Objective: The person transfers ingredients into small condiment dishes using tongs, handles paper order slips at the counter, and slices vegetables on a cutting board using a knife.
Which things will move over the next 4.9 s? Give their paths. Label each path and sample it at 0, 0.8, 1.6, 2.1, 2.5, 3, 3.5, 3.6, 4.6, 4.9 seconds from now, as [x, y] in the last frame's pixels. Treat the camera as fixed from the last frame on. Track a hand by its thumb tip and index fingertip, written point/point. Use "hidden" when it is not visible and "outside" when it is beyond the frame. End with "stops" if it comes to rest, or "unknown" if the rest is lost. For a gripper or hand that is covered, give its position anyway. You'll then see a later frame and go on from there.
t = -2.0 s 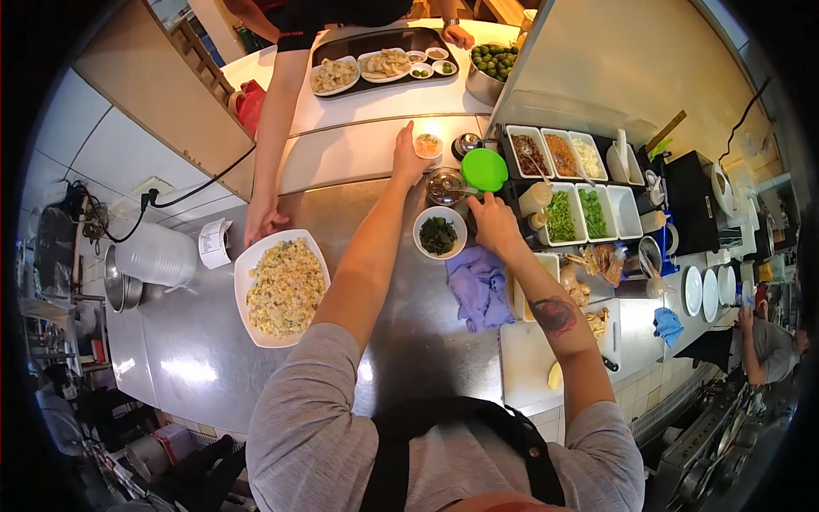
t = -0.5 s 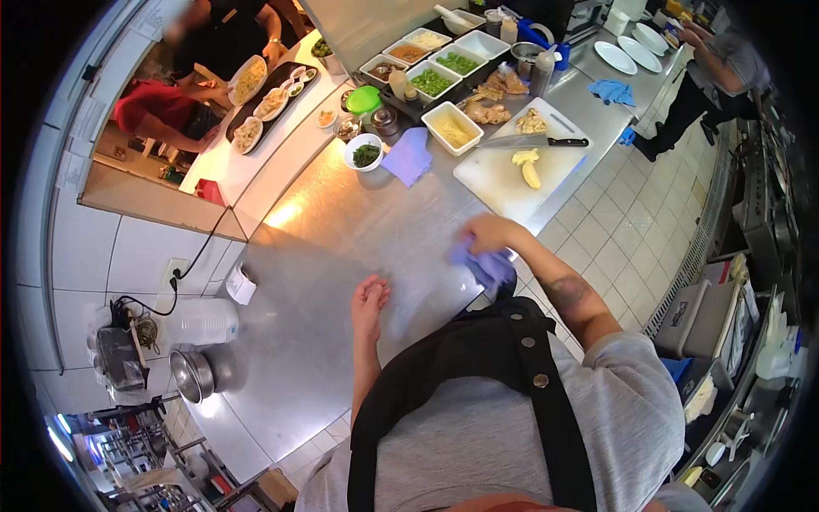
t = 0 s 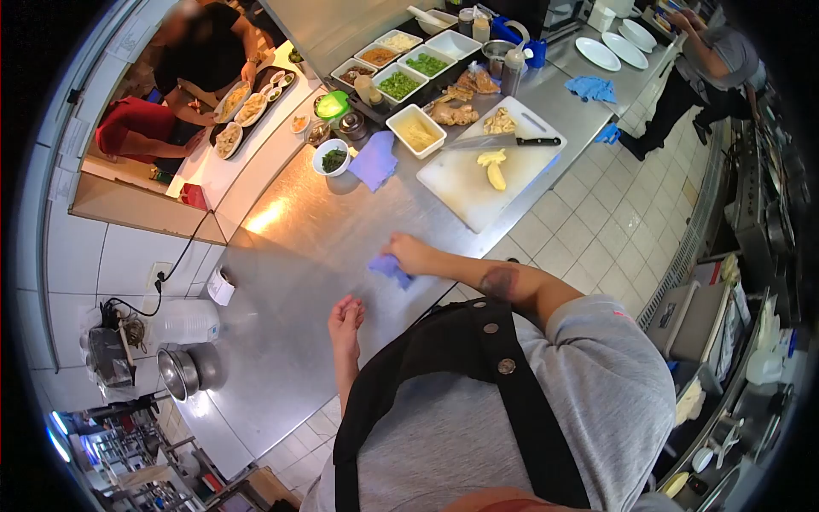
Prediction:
purple cloth: [390, 269] [369, 170] stops
long peeled ginger piece: [496, 177] [496, 177] [496, 177] [496, 177] [496, 177] [500, 187] hidden hidden [492, 198] [492, 200]
left hand: [354, 303]/[351, 296] [455, 202]/[434, 195] [410, 146]/[398, 153] [388, 135]/[378, 133] [458, 162]/[447, 159] [507, 199]/[501, 177] [502, 175]/[498, 165] [499, 171]/[498, 162] [497, 200]/[487, 192] [499, 207]/[489, 196]
right hand: [396, 263]/[383, 256] [542, 125]/[541, 122] [552, 135]/[548, 124] [543, 162]/[533, 146] [545, 158]/[537, 151] [550, 158]/[545, 148] [516, 162]/[511, 158] [511, 162]/[507, 157] [503, 164]/[503, 161] [499, 164]/[496, 161]

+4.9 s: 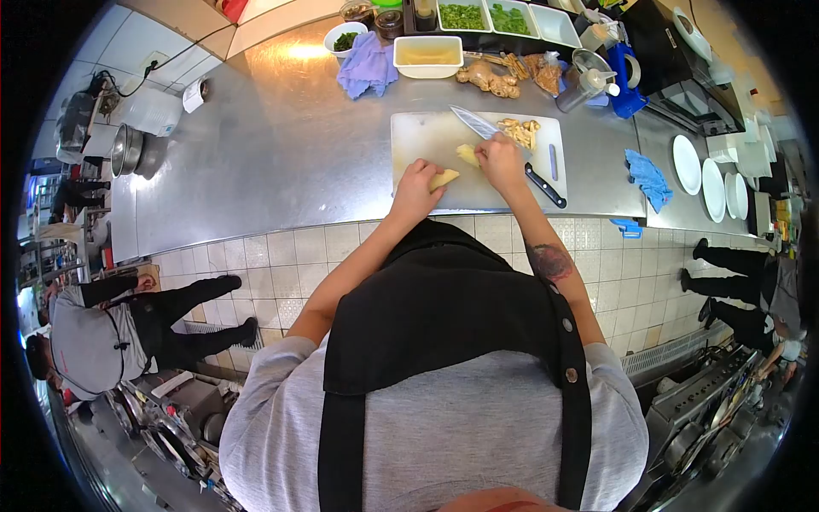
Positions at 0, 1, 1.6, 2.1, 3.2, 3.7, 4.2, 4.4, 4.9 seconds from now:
black-handled chef's knife: [509, 155] [473, 180] [482, 184] [483, 183] [491, 194] [485, 188] [471, 169] [475, 177] [483, 192]
long peeled ginger piece: [444, 178] [448, 173] [456, 172] [464, 171] stops
left hand: [442, 189]/[440, 172] [453, 175]/[443, 164] [457, 177]/[448, 163] [455, 171]/[455, 167] stops
right hand: [481, 153]/[482, 148] [496, 222]/[503, 215] [502, 229]/[506, 211] [504, 229]/[506, 212] [513, 253]/[521, 243] [513, 249]/[518, 240] [502, 228]/[501, 219] [504, 238]/[506, 227] [514, 253]/[516, 243]

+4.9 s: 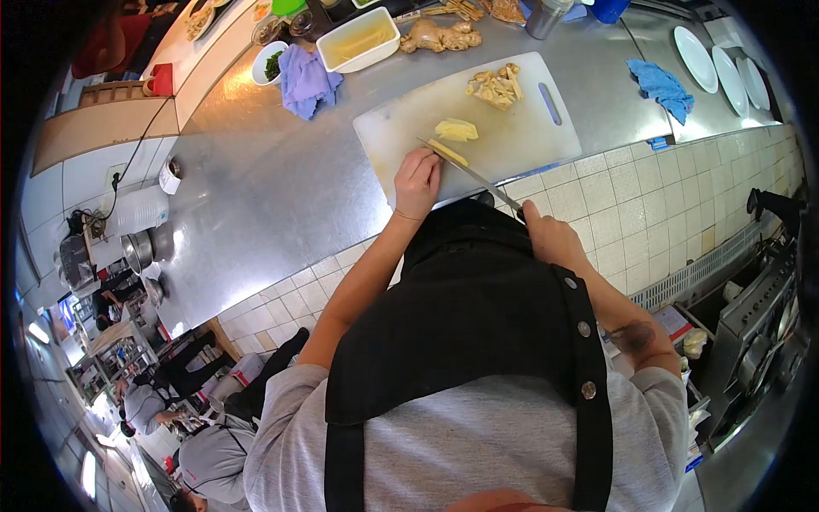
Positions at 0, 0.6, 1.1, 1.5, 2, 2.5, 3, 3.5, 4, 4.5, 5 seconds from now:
black-handled chef's knife: [476, 178] [462, 160] [466, 150] [485, 158] [485, 158] [466, 153] [460, 147] [480, 114] [470, 111] [480, 127] [480, 127]
left hand: [437, 160]/[436, 158] [439, 160]/[439, 156] [446, 160]/[439, 147] [450, 148]/[441, 147] [447, 148]/[439, 142] [441, 166]/[433, 160] [443, 172]/[433, 169] [425, 184]/[414, 184] [280, 273]/[281, 271] [199, 318]/[188, 319] [112, 316]/[110, 320]
right hand: [534, 229]/[533, 217] [525, 194]/[520, 183] [516, 184]/[519, 173] [517, 190]/[522, 175] [520, 187]/[522, 173] [514, 192]/[517, 177] [513, 187]/[512, 171] [528, 146]/[530, 126] [526, 139]/[533, 120] [279, 208]/[267, 198] [94, 112]/[78, 106]

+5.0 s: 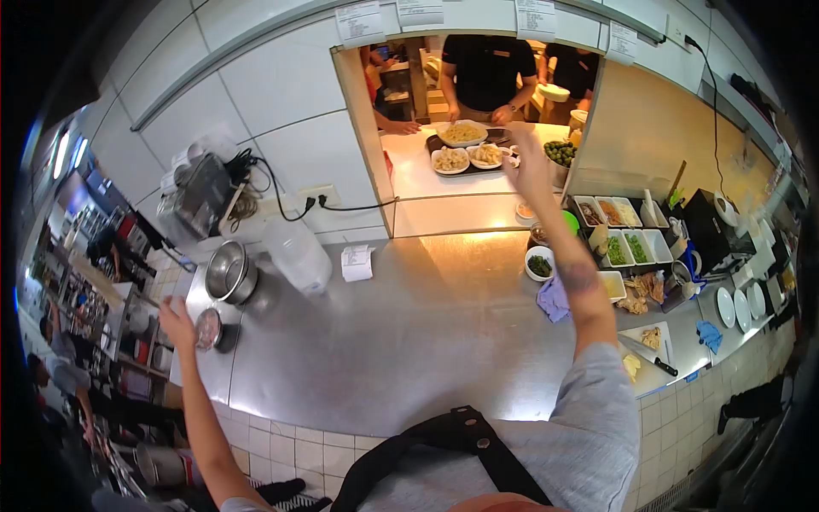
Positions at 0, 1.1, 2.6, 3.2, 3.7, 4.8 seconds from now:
white paper order slip: hidden [226, 183] [276, 372] [418, 347] [615, 386] [372, 464]
left hand: [178, 298]/[168, 297] [207, 184]/[210, 183] [287, 379]/[288, 373] [391, 409]/[395, 401] [485, 460]/[491, 448] [359, 456]/[352, 458]
right hand: [505, 157]/[511, 132] [310, 208]/[310, 195] [306, 36]/[326, 31] [418, 345]/[418, 339] [616, 397]/[621, 379] [468, 413]/[464, 397]

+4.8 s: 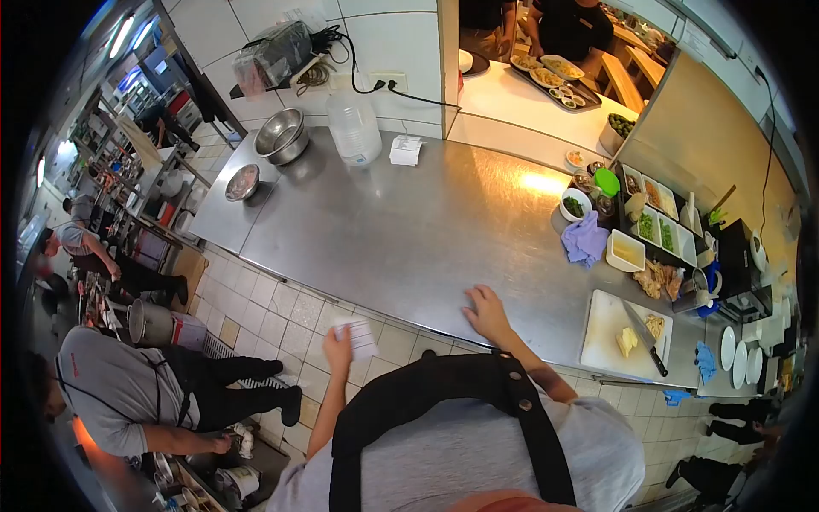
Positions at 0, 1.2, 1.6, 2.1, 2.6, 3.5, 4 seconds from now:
white paper order slip: [356, 339] hidden hidden [418, 424] [421, 408] [208, 166] [215, 139]
left hand: [346, 325]/[339, 328] [397, 413]/[386, 417] [404, 411]/[396, 416] [407, 415]/[403, 418] [420, 408]/[416, 409] [207, 161]/[203, 160] [200, 147]/[203, 149]
right hand: [465, 310]/[467, 293] [457, 295]/[451, 276] [457, 295]/[451, 276] [455, 296]/[448, 277] [455, 295]/[448, 277] [456, 286]/[453, 271] [455, 282]/[454, 265]

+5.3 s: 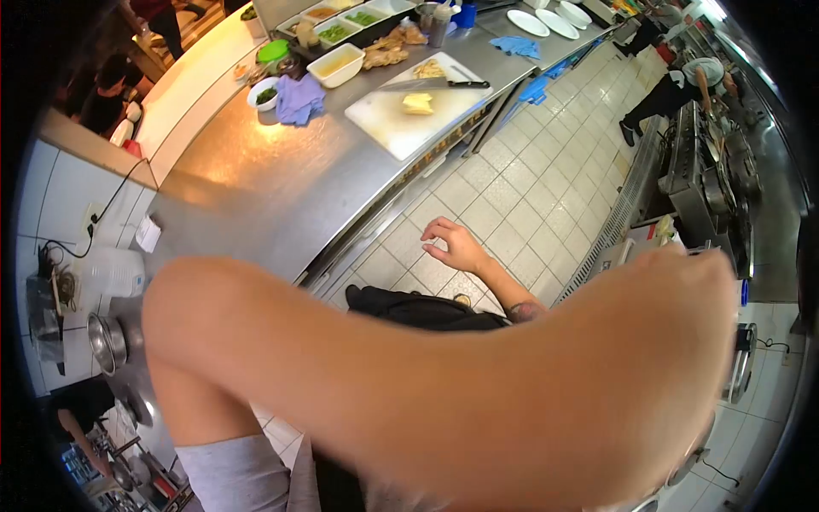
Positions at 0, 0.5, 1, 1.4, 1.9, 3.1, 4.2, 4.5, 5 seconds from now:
black-handled chef's knife: [435, 84] [435, 84] [420, 95] [425, 89] [426, 114] [454, 115] [437, 119] [432, 122] [422, 121]
left hand: [627, 383]/[653, 359] [474, 160]/[477, 147] [421, 117]/[410, 107] [424, 113]/[411, 106] [417, 114]/[415, 110] stops
right hand: [425, 248]/[425, 241] [487, 141]/[485, 130] [465, 89]/[457, 80] [468, 80]/[461, 77] [470, 103]/[461, 101] [493, 110]/[493, 106] [482, 114]/[480, 110] [478, 117]/[476, 114] [473, 115]/[467, 114]

